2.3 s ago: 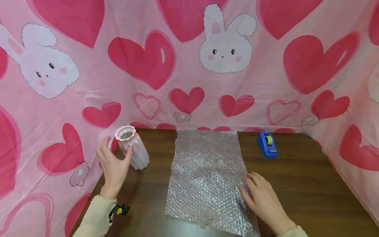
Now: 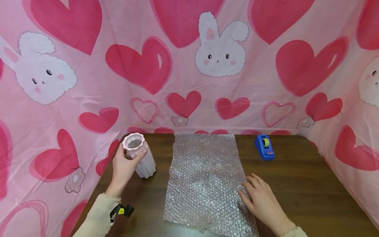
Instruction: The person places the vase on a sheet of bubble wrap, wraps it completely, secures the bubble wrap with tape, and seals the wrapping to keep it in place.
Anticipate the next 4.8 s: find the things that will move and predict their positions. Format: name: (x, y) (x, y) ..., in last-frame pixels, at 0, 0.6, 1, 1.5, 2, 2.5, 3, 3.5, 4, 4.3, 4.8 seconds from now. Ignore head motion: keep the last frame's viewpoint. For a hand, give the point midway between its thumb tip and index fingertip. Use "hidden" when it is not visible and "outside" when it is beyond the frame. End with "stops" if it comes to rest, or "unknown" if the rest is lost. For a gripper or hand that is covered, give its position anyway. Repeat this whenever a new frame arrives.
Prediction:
pale pink ribbed vase: (140, 156) (159, 160) (174, 164) (190, 171) (202, 177) (208, 180) (209, 180) (211, 184) (209, 192) (210, 196) (210, 202)
left hand: (136, 146) (155, 152) (171, 155) (187, 162) (196, 166) (201, 171) (191, 164) (199, 175) (200, 192) (200, 197) (199, 206)
right hand: (242, 192) (238, 189) (235, 185) (224, 183) (217, 186) (217, 192) (223, 195) (228, 194) (226, 200) (226, 204) (225, 209)

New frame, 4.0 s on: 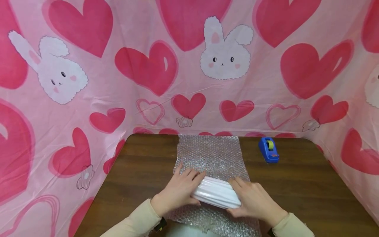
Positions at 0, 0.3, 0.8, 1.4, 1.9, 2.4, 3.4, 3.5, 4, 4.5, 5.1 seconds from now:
pale pink ribbed vase: (212, 192) (213, 196) (213, 202) (213, 204) (214, 205) (214, 204) (212, 200) stops
left hand: (203, 191) (203, 196) (202, 205) (203, 209) (206, 213) (207, 207) (207, 203) (206, 203) (207, 203) (212, 206) (211, 201)
right hand: (229, 200) (229, 204) (228, 209) (227, 212) (227, 212) (226, 210) (218, 231) (218, 232) (217, 219) (217, 214) (214, 212)

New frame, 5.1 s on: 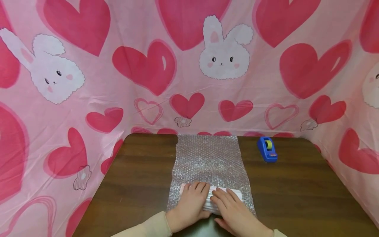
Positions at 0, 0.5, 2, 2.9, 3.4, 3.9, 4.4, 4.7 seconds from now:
left hand: (210, 201) (210, 198) (217, 201) (213, 203) (213, 203) (213, 200) (215, 203) (215, 192)
right hand: (214, 212) (216, 199) (220, 200) (220, 204) (221, 195) (220, 201) (218, 199) (217, 199)

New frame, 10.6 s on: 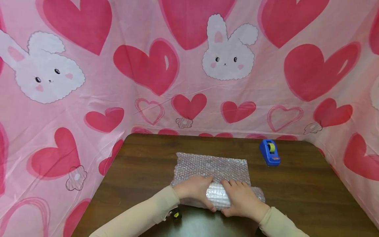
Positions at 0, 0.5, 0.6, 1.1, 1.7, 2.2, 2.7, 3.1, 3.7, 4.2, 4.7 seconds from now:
pale pink ribbed vase: (216, 195) (215, 195) (215, 196) (216, 195) (216, 193) (216, 192) (215, 190) (215, 189) stops
left hand: (214, 200) (214, 199) (214, 199) (214, 197) (213, 195) (214, 193) (213, 188) (210, 189) (208, 191) stops
right hand: (223, 200) (222, 199) (220, 200) (219, 200) (220, 198) (219, 197) (219, 194) (218, 193) (218, 189) (219, 187) (221, 194)

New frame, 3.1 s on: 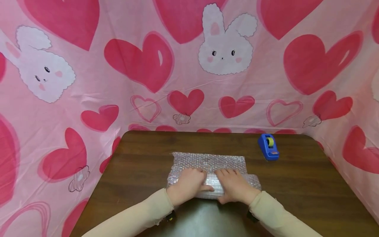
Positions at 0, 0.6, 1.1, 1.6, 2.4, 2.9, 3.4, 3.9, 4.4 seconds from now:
pale pink ribbed vase: (213, 186) (213, 184) (212, 181) (213, 184) (212, 184) (212, 181) stops
left hand: (209, 186) (206, 188) (204, 187) (204, 189) (206, 186) (205, 184) (204, 182) (203, 180) (203, 185)
right hand: (217, 190) (217, 186) (218, 183) (219, 191) (220, 187) (220, 184) (219, 177) (220, 177) (223, 187)

